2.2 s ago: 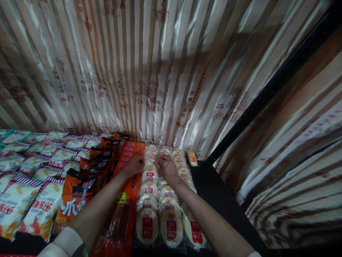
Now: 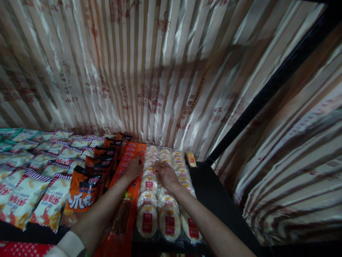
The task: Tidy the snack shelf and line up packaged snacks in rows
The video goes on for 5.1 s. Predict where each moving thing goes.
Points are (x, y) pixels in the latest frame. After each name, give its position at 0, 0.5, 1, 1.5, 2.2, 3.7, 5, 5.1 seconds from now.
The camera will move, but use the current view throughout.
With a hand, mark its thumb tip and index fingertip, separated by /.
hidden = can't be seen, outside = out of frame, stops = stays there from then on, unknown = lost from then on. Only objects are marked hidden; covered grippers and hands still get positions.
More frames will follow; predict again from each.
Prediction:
left hand: (140, 164)/(142, 164) (141, 172)/(142, 173) stops
right hand: (155, 172)/(154, 174) (155, 171)/(154, 173) (159, 171)/(156, 172) (158, 174)/(155, 175) (156, 183)/(156, 187) (155, 195)/(155, 197) (156, 183)/(152, 185) (156, 182)/(153, 185)

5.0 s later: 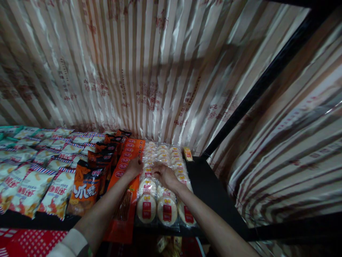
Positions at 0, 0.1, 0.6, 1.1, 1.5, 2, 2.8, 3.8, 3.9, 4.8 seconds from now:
round rice cracker pack with red label: (146, 208) (146, 208) (146, 208) (146, 208) (146, 208) (146, 208) (146, 208) (146, 208) (146, 208) (147, 196)
left hand: (140, 165)/(142, 166) (140, 165)/(142, 166) (139, 166)/(139, 166) (143, 175)/(142, 175) (143, 174)/(141, 174) (142, 173)/(142, 171) (141, 171)/(141, 168) (138, 189)/(141, 192) (139, 187)/(141, 191) (139, 179)/(143, 181)
right hand: (155, 175)/(152, 177) (155, 175)/(152, 177) (155, 172)/(152, 175) (155, 172)/(152, 175) (154, 172)/(152, 173) (157, 168)/(155, 165) (157, 171)/(154, 169) (152, 181)/(152, 185) (152, 181)/(152, 185) (152, 178)/(151, 180)

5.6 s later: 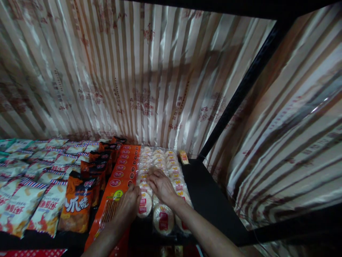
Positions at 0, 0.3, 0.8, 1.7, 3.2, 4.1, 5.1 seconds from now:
left hand: (138, 194)/(141, 197) (145, 174)/(148, 175) (153, 150)/(156, 150) (156, 148)/(157, 150) (153, 150)/(155, 153) stops
right hand: (149, 181)/(147, 181) (164, 162)/(159, 162) (167, 151)/(164, 149) (165, 149)/(164, 150) (165, 152)/(163, 154) (165, 151)/(164, 152) (167, 158)/(163, 159)

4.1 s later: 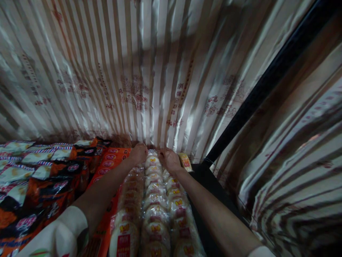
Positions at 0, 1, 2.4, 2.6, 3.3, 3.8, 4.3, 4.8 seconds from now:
left hand: (145, 152)/(147, 155) (145, 152)/(146, 154) (147, 159)/(148, 160) stops
right hand: (161, 154)/(159, 156) (163, 164)/(157, 166) (160, 163)/(157, 163) (160, 162)/(157, 163) (160, 169)/(158, 170) (160, 170)/(158, 171) (157, 171)/(155, 171) (158, 168)/(157, 169)

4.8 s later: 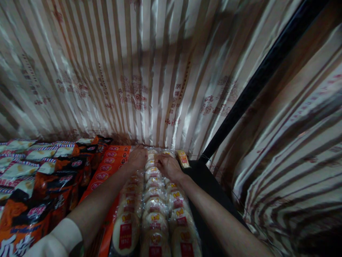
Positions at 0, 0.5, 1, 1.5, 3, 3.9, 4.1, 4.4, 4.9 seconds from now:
left hand: (145, 157)/(146, 158) (149, 157)/(149, 159) (147, 161)/(148, 163) (147, 161)/(148, 163) (147, 168)/(149, 171) stops
right hand: (157, 164)/(156, 165) (158, 163)/(157, 164) (158, 163)/(157, 164) (158, 172)/(156, 174) (159, 172)/(157, 173) (160, 178)/(158, 181) (160, 176)/(159, 178) stops

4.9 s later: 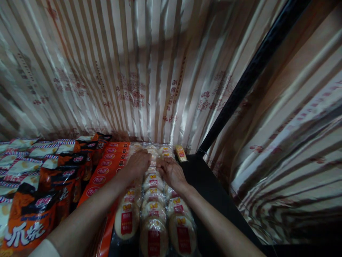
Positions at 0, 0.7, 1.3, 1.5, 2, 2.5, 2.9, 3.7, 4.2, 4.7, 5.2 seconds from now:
left hand: (147, 162)/(149, 164) (146, 166)/(147, 169) (147, 167)/(148, 170) (147, 167)/(148, 169) (147, 167)/(148, 168) (144, 182)/(146, 181) (145, 181)/(144, 181) (144, 179)/(144, 178) stops
right hand: (160, 169)/(159, 170) (159, 174)/(156, 174) (159, 184)/(157, 183) (159, 184)/(158, 178) (161, 182)/(159, 184) (161, 182)/(160, 183) (162, 181)/(161, 183) (162, 180)/(160, 181) (160, 188)/(159, 191) (161, 195)/(160, 197) (161, 191)/(161, 198)

